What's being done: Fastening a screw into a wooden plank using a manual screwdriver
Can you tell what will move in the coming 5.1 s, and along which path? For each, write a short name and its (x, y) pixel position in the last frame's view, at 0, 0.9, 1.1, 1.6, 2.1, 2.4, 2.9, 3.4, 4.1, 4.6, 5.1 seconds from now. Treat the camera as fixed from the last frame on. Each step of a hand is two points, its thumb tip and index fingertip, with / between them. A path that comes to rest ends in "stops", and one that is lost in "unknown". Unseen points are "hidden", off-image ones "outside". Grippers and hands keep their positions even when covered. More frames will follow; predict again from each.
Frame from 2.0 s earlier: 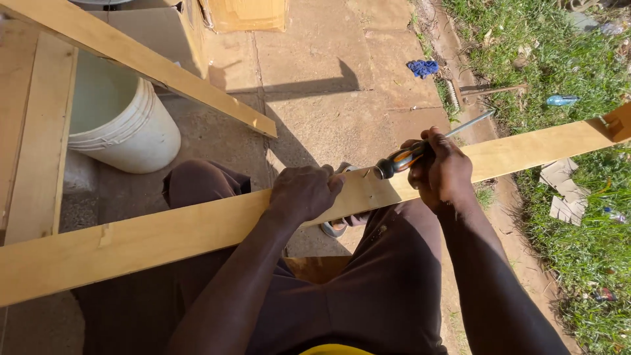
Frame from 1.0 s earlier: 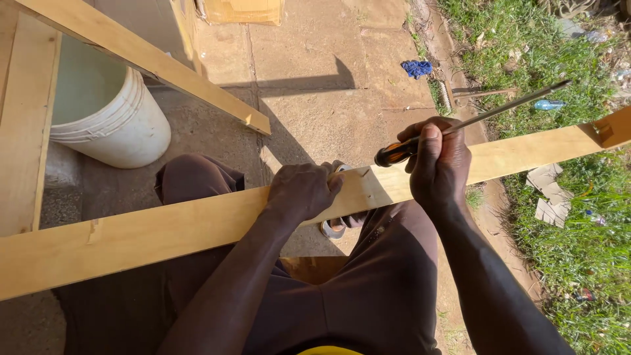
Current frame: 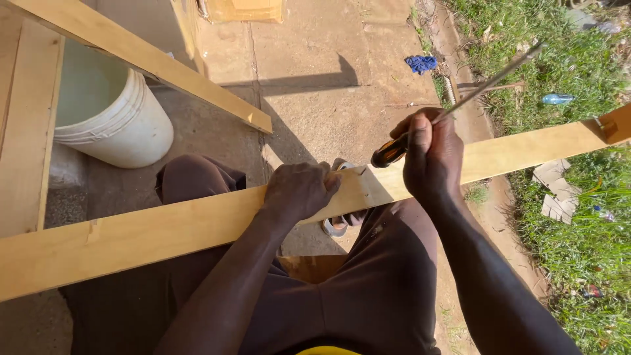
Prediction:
long wooden plank with end block: (320, 197) (316, 197) (316, 206) (314, 207) (320, 209) (325, 208) (325, 211) (329, 209) (327, 164) (334, 169) (340, 174)
screwdriver with black and orange handle: (434, 120) (434, 116) (404, 138) (491, 186) (463, 202) (458, 205) (452, 199) (467, 179) (399, 246) (370, 256) (344, 266)
left hand: (341, 180)/(322, 182) (334, 179)/(310, 183) (333, 190)/(310, 191) (334, 218)/(306, 195) (318, 221)/(316, 213) (315, 223)/(317, 210) (313, 221)/(314, 213) (317, 226)/(318, 200) (329, 164)/(301, 153) unknown
right hand: (423, 115)/(417, 120) (422, 117)/(415, 115) (425, 132)/(419, 129) (488, 183)/(472, 181) (465, 199)/(448, 195) (461, 202)/(442, 197) (457, 194)/(439, 192) (450, 175)/(450, 166) (390, 250)/(383, 227) unknown

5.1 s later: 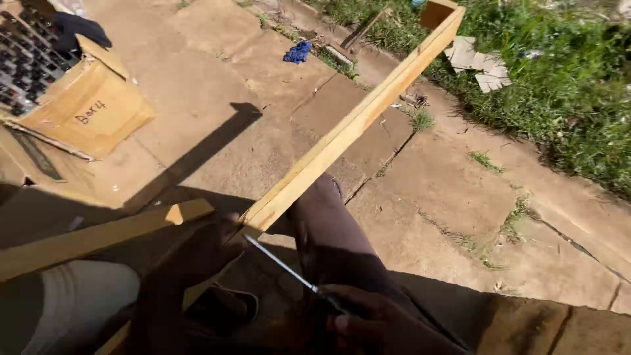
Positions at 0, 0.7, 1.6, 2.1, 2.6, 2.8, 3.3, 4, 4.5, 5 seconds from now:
long wooden plank with end block: (266, 212) (277, 213) stops
screwdriver with black and orange handle: (315, 289) (350, 266) (340, 269) (337, 268) (345, 269) (343, 273) (344, 272) (338, 269) stops
left hand: (266, 246)/(262, 225) (268, 238)/(265, 218) (268, 232)/(270, 218) (274, 235)/(276, 214) (281, 232)/(280, 217) (280, 232)/(275, 220) stops
right hand: (372, 328)/(358, 299) (378, 298)/(363, 267) (361, 295)/(350, 268) (357, 306)/(346, 270) (380, 296)/(361, 273) (373, 294)/(353, 284) (362, 318)/(368, 272) (357, 317)/(354, 272) (373, 294)/(361, 277) (375, 298)/(365, 267)

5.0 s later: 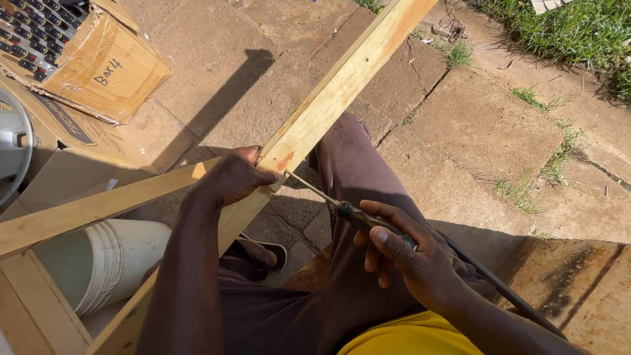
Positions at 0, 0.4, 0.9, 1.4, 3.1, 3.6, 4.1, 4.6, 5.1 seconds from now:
long wooden plank with end block: (272, 166) (272, 163) (279, 169) (285, 186) (253, 209) (184, 250) (170, 246) (188, 245) (225, 208)
screwdriver with black and orange handle: (341, 207) (345, 207) (342, 225) (391, 247) hidden hidden hidden (239, 178) (233, 184)
left hand: (271, 182)/(269, 173) (267, 182)/(266, 171) (272, 189)/(269, 175) (298, 207)/(267, 179) (274, 195)/(263, 182) (174, 267)/(176, 239) (134, 288)/(134, 270) (122, 328)/(110, 308) (218, 243)/(191, 213)
right hand: (377, 234)/(365, 205) (376, 258)/(363, 213) (365, 253)/(364, 257) (415, 275)/(402, 273) unknown

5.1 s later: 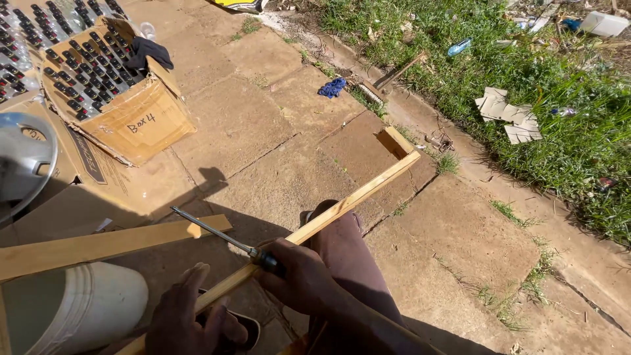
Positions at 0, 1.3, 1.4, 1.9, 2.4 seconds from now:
long wooden plank with end block: (242, 276) (255, 287) stops
screwdriver with black and orange handle: (253, 253) (458, 144) (464, 146) (438, 117) (454, 108)
left hand: (219, 308)/(200, 273) (244, 322)/(236, 292) (243, 324)/(236, 293) (240, 321)/(234, 293) (241, 321)/(235, 286)
right hand: (263, 278)/(260, 258) (439, 178)/(449, 160) (439, 175)/(449, 161) (424, 141)/(434, 136) (437, 143)/(439, 122)

